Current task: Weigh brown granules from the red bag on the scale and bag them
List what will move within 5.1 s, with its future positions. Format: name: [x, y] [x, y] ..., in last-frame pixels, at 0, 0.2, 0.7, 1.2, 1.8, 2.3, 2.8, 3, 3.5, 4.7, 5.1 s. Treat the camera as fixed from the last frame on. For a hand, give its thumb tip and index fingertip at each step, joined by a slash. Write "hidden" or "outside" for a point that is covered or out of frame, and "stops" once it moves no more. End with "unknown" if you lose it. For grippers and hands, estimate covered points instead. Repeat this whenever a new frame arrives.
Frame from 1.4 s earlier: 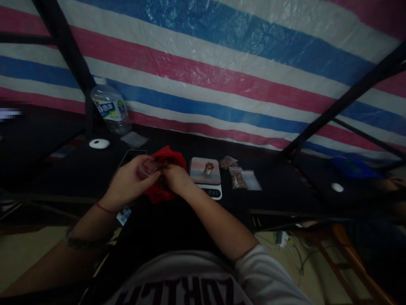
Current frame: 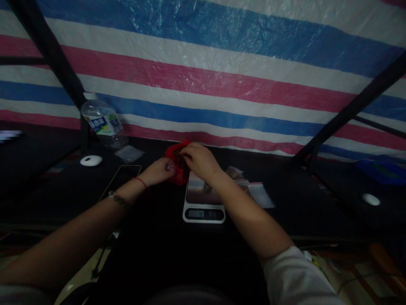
red plastic bag of brown granules: [180, 162] [186, 158] [183, 152] stops
small clear plastic container: [170, 167] [175, 159] [194, 169] [200, 178] [196, 176] [196, 175] [195, 174] [195, 174] [190, 170] [188, 158] [189, 162]
left hand: [174, 171]/[174, 169] [180, 165]/[178, 164] [200, 173]/[201, 166] [208, 188]/[204, 178] [204, 187]/[200, 175] [204, 185]/[202, 173] [202, 185]/[200, 172] [203, 185]/[199, 173] [201, 180]/[197, 168] [194, 163]/[192, 153] [197, 170]/[194, 155]
right hand: [186, 156]/[180, 156] [207, 157]/[202, 156] [212, 171]/[209, 170] [210, 178]/[206, 176] [206, 179]/[200, 176] [208, 176]/[206, 174] [205, 182]/[204, 179] [205, 181]/[206, 179] [214, 168]/[214, 170] [197, 151]/[193, 151] [206, 188]/[203, 171]

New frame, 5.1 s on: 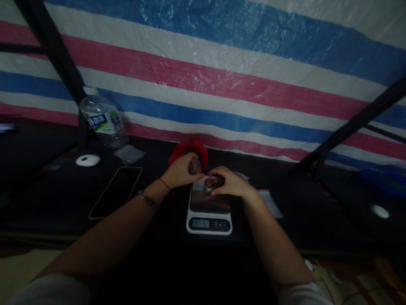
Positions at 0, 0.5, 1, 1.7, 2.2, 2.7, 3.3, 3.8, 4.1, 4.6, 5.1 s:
red plastic bag of brown granules: [190, 154] [190, 154] [190, 154] [190, 154] [190, 154] [190, 154] [190, 154] [192, 158] [204, 157] [217, 158] [215, 157]
small clear weighing cup: [210, 185] [215, 174] [212, 173] [212, 172] [208, 186] stops
small clear plastic container: [195, 166] [196, 169] [200, 174] [201, 174] [182, 158] [191, 162] [194, 164] [183, 158] [186, 163] [193, 145] [188, 155]
left hand: [203, 175]/[200, 159] [207, 183]/[202, 164] [211, 186]/[207, 171] [211, 184]/[207, 171] [192, 159]/[188, 150] [200, 169]/[197, 154] [202, 169]/[199, 156] [188, 160]/[187, 154] [189, 167]/[188, 163] [197, 150]/[196, 147] [190, 157]/[190, 155]
right hand: [213, 195]/[209, 176] [215, 180]/[212, 167] [211, 181]/[214, 166] [211, 178]/[212, 159] [210, 193]/[204, 179] [217, 180]/[217, 180] [202, 160]/[200, 163] [206, 151]/[201, 149] [223, 155]/[217, 145] [234, 159]/[231, 146] [204, 168]/[200, 163]

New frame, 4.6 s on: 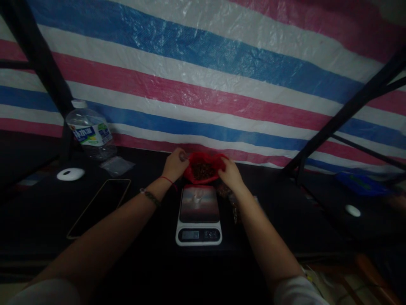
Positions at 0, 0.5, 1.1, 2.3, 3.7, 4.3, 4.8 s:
small clear plastic container: [183, 156] [178, 166] [184, 175] [186, 170] [185, 170] [188, 172] [188, 172]
left hand: [187, 160]/[186, 157] [180, 167]/[180, 165] [191, 182]/[193, 172] [193, 175]/[191, 166] [191, 173]/[190, 167] [191, 176]/[192, 170] [193, 176]/[192, 169]
right hand: [222, 168]/[220, 155] [195, 178]/[191, 173] [196, 173]/[192, 170] [199, 166]/[195, 165] [196, 176]/[191, 175] [197, 170]/[192, 169] [193, 171]/[189, 165]

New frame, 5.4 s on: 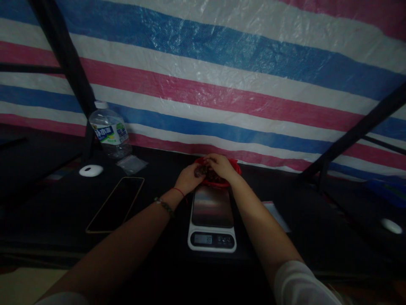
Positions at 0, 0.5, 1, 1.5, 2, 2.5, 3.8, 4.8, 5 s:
small clear plastic container: [200, 171] [196, 168] [200, 172] [199, 170] [199, 171] [186, 162] [189, 163] [193, 167] [194, 169]
left hand: [204, 176]/[204, 168] [199, 171]/[200, 163] [202, 174]/[204, 169] [202, 173]/[201, 164] [203, 175]/[203, 163] [193, 164]/[189, 156] [198, 167]/[192, 156] [201, 171]/[197, 157] [202, 174]/[200, 161]
right hand: [208, 160]/[202, 160] [205, 178]/[201, 175] [211, 166]/[207, 165] [210, 165]/[202, 164] [203, 172]/[197, 161] [207, 173]/[201, 161] [208, 172]/[202, 167] [210, 180]/[206, 175] [211, 180]/[206, 179]

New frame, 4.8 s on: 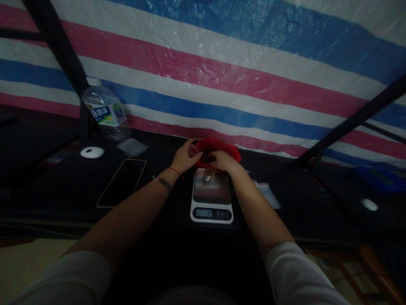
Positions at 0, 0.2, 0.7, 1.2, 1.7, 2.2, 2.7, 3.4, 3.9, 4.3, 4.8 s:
small clear weighing cup: [208, 176] [208, 176] [208, 176] [208, 176] [208, 176] [208, 176] [210, 172] [215, 161] [209, 159] [210, 160] hidden
small clear plastic container: [193, 150] [194, 152] [194, 151] [194, 152] [193, 152] [194, 151] [195, 154] [208, 155] [206, 158] stops
left hand: [201, 154]/[197, 140] [202, 157]/[200, 145] [199, 157]/[198, 148] [199, 156]/[198, 148] [199, 156]/[198, 149] [199, 155]/[198, 148] [201, 159]/[202, 149] [212, 158]/[215, 147] [206, 149]/[213, 148] [205, 149]/[215, 148] [204, 153]/[216, 142]
right hand: [210, 163]/[206, 158] [211, 164]/[206, 162] [214, 157]/[209, 156] [215, 161]/[210, 160] [216, 157]/[211, 155] [214, 156]/[210, 153] [209, 178]/[206, 165] [210, 164]/[213, 156] [208, 163]/[210, 157] [212, 159]/[209, 158] [206, 168]/[207, 161]

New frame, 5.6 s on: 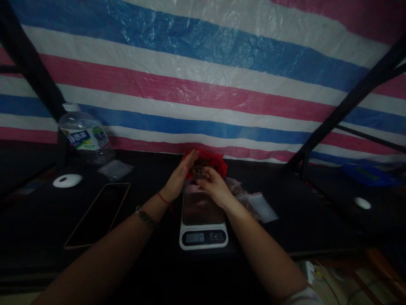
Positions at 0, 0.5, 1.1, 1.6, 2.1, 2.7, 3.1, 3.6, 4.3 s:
small clear plastic container: [197, 172] [195, 171] [180, 165] [188, 171] [189, 172] [185, 169] [191, 172] stops
left hand: [186, 166]/[195, 151] [197, 173]/[196, 163] [189, 168]/[186, 160] [195, 176]/[194, 168] [196, 178]/[195, 167] [192, 172]/[190, 163] [197, 177]/[195, 166] [197, 180]/[195, 169] [197, 179]/[196, 175]
right hand: [196, 183]/[198, 172] [197, 182]/[199, 174] [176, 207]/[173, 210] [199, 166]/[194, 165] [197, 166]/[193, 168] [202, 173]/[198, 172] [204, 173]/[202, 171] [207, 172]/[203, 171] [197, 172]/[191, 170]

